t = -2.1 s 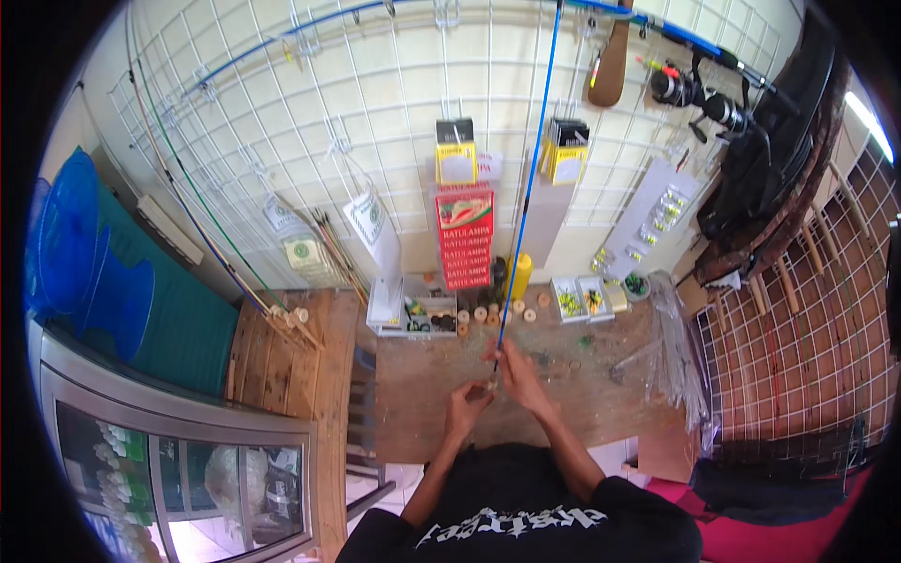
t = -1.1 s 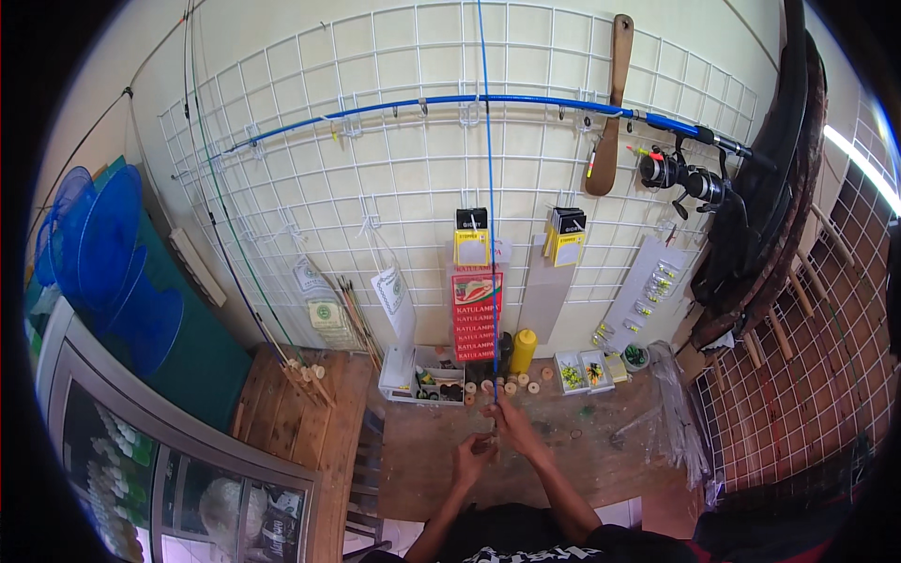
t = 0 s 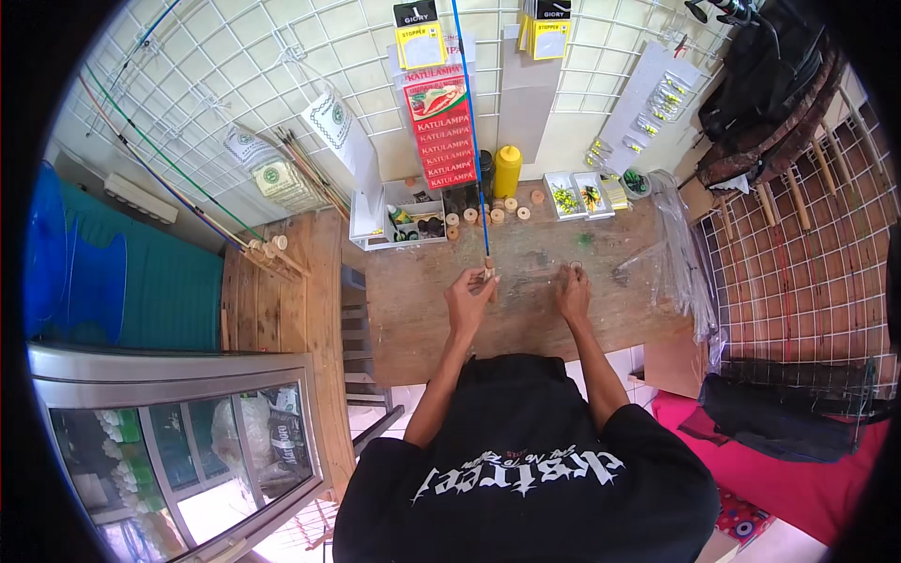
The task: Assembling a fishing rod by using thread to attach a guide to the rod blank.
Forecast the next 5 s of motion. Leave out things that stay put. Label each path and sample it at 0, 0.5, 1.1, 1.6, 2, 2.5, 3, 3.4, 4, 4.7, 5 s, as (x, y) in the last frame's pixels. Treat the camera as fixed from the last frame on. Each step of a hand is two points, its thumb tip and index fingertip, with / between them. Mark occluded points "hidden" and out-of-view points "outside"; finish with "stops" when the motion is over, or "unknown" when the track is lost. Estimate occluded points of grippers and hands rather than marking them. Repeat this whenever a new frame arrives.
blue fishing rod with wooden handle: (474, 148) (478, 150) (481, 155) (486, 158) (485, 160) (487, 162) (491, 164) (512, 162) stops
right hand: (559, 281)/(566, 264) (569, 280)/(572, 270) (517, 289)/(522, 275) (501, 283)/(503, 279) (501, 275)/(501, 271) (502, 273)/(502, 269) (503, 273)/(503, 269) (504, 264)/(504, 261) (503, 263)/(504, 258) (510, 263)/(509, 263) (513, 261)/(514, 262)

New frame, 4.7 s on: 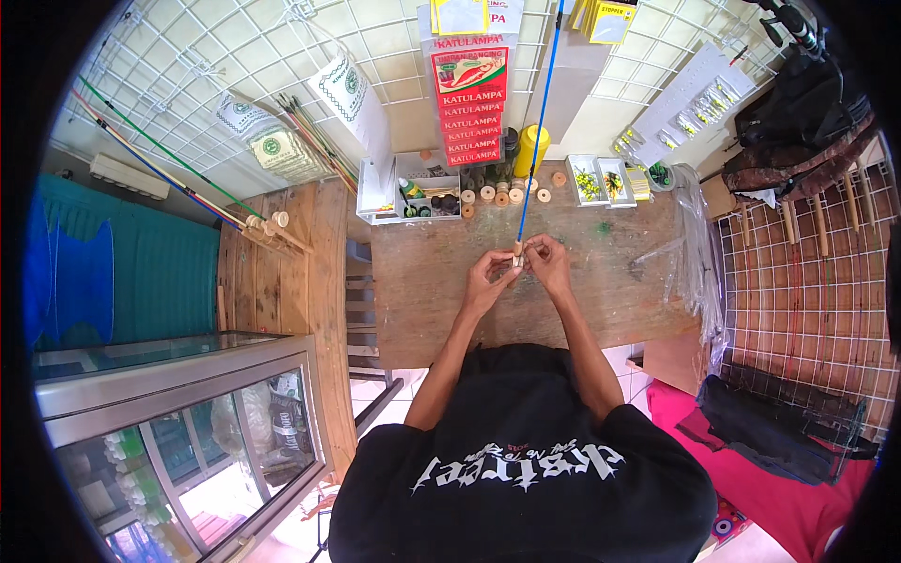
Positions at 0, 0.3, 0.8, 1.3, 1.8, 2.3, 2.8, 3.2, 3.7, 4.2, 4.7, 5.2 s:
blue fishing rod with wooden handle: (539, 134) (538, 134) (542, 130) (538, 129) (545, 132) (536, 130) (529, 133) (531, 133) (530, 132) (522, 132) (529, 132) (513, 135)
left hand: (517, 271)/(513, 257) (519, 271)/(513, 256) (520, 270)/(514, 250) (520, 271)/(515, 247) (523, 272)/(518, 250) (519, 271)/(509, 247) (518, 269)/(510, 247) (518, 268)/(511, 246) (505, 247)/(509, 235) (507, 247)/(510, 241) (504, 247)/(502, 243) (510, 260)/(506, 257)
right hand: (526, 247)/(525, 246) (530, 245)/(530, 245) (528, 244)/(527, 242) (525, 253)/(533, 242) (534, 258)/(532, 241) (521, 268)/(527, 246) (513, 276)/(522, 250) (510, 274)/(521, 253) stops

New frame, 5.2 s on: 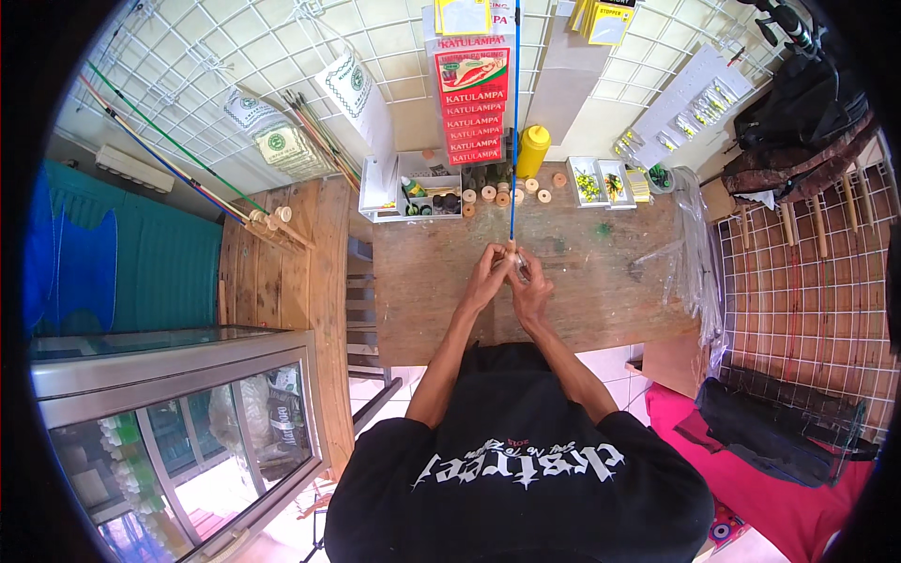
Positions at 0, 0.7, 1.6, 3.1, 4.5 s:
blue fishing rod with wooden handle: (515, 135) (508, 138) (497, 138) (475, 130) (478, 134)
right hand: (511, 267)/(522, 249) (512, 272)/(517, 250) (509, 269)/(513, 257) (508, 259)/(502, 263) (510, 266)/(513, 251)

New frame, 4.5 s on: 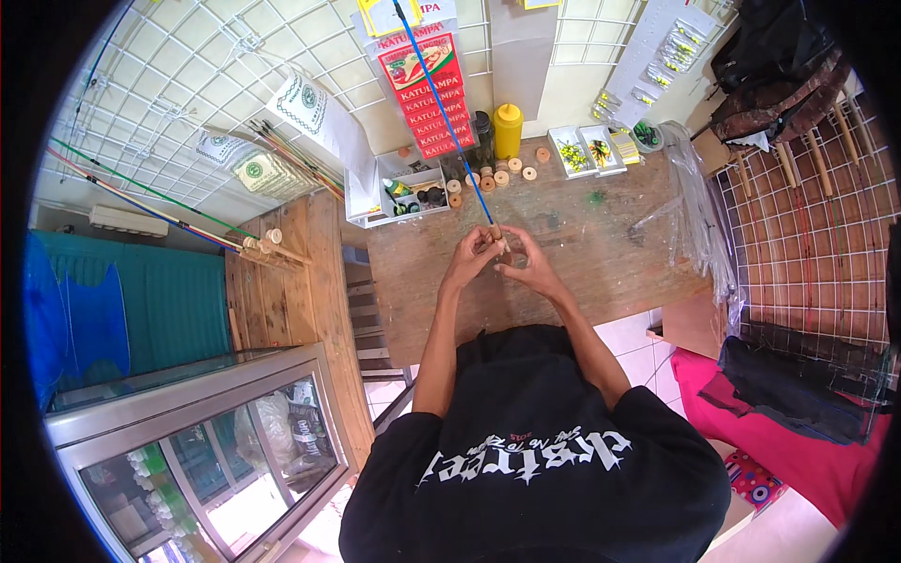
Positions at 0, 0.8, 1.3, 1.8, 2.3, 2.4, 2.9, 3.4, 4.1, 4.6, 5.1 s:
blue fishing rod with wooden handle: (448, 124) (473, 127) (462, 125) (475, 125) (463, 128) (463, 128) (389, 126) (406, 128) (453, 130) (456, 136) (507, 121)
left hand: (501, 244)/(490, 243) (498, 238)/(499, 245) (499, 239)/(494, 248) (502, 238)/(495, 247) (501, 241)/(499, 249) (502, 242)/(499, 247) (508, 249)/(501, 246) (506, 257)/(494, 251) (488, 289)/(475, 282) (484, 276)/(474, 271) (491, 272)/(483, 269)
right hand: (503, 250)/(504, 234) (507, 246)/(520, 229) (508, 247)/(515, 228) (509, 252)/(513, 232) (508, 259)/(514, 240) (508, 260)/(513, 240) (508, 258)/(514, 239) (500, 262)/(506, 245) (450, 241)/(441, 231) (469, 239)/(466, 212) (487, 265)/(479, 245)

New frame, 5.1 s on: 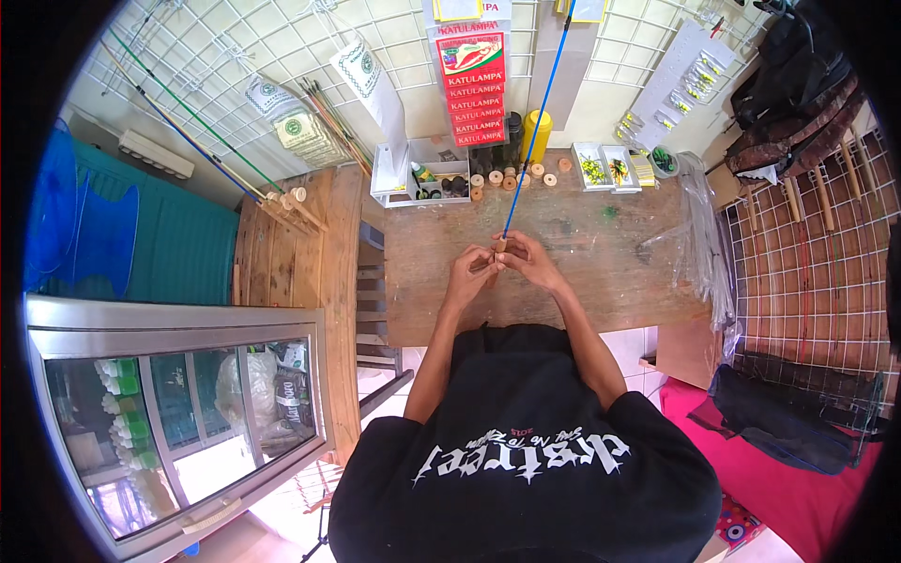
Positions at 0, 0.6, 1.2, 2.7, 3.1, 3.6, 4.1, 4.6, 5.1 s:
blue fishing rod with wooden handle: (538, 127) (543, 131) (533, 137) (531, 140) (540, 139) (556, 139) (630, 132) (586, 139) (585, 141)
left hand: (501, 265)/(494, 262) (499, 266)/(493, 262) (500, 266)/(492, 263) (502, 271)/(495, 260) (499, 267)/(494, 258) (501, 268)/(497, 259) (507, 263)/(506, 258) stops
right hand: (499, 257)/(494, 239) (502, 257)/(498, 236) (501, 272)/(507, 247) (503, 275)/(508, 251) (500, 272)/(500, 245) (503, 276)/(505, 252) (503, 274)/(511, 256) (510, 266)/(519, 251) (522, 269)/(527, 257)

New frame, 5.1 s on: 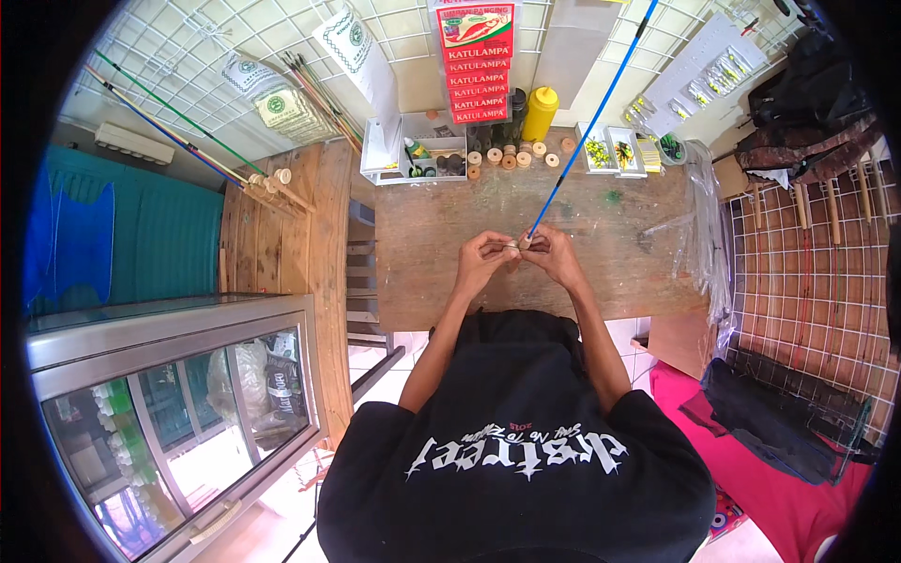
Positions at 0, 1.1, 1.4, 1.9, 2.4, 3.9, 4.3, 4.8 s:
blue fishing rod with wooden handle: (593, 124) (556, 120) (544, 118) (497, 114) (471, 111) (530, 117) stops
left hand: (514, 253)/(509, 240) (525, 247)/(522, 225) (522, 239)/(522, 220) (520, 238)/(520, 222) (513, 233)/(514, 218) (526, 242)/(523, 219) stops
right hand: (520, 254)/(525, 241) (519, 247)/(524, 232) (519, 240)/(523, 229) (524, 239)/(523, 232) (526, 234)/(525, 231) (533, 229)/(530, 229) (533, 231)/(530, 230) (539, 228)/(535, 228)

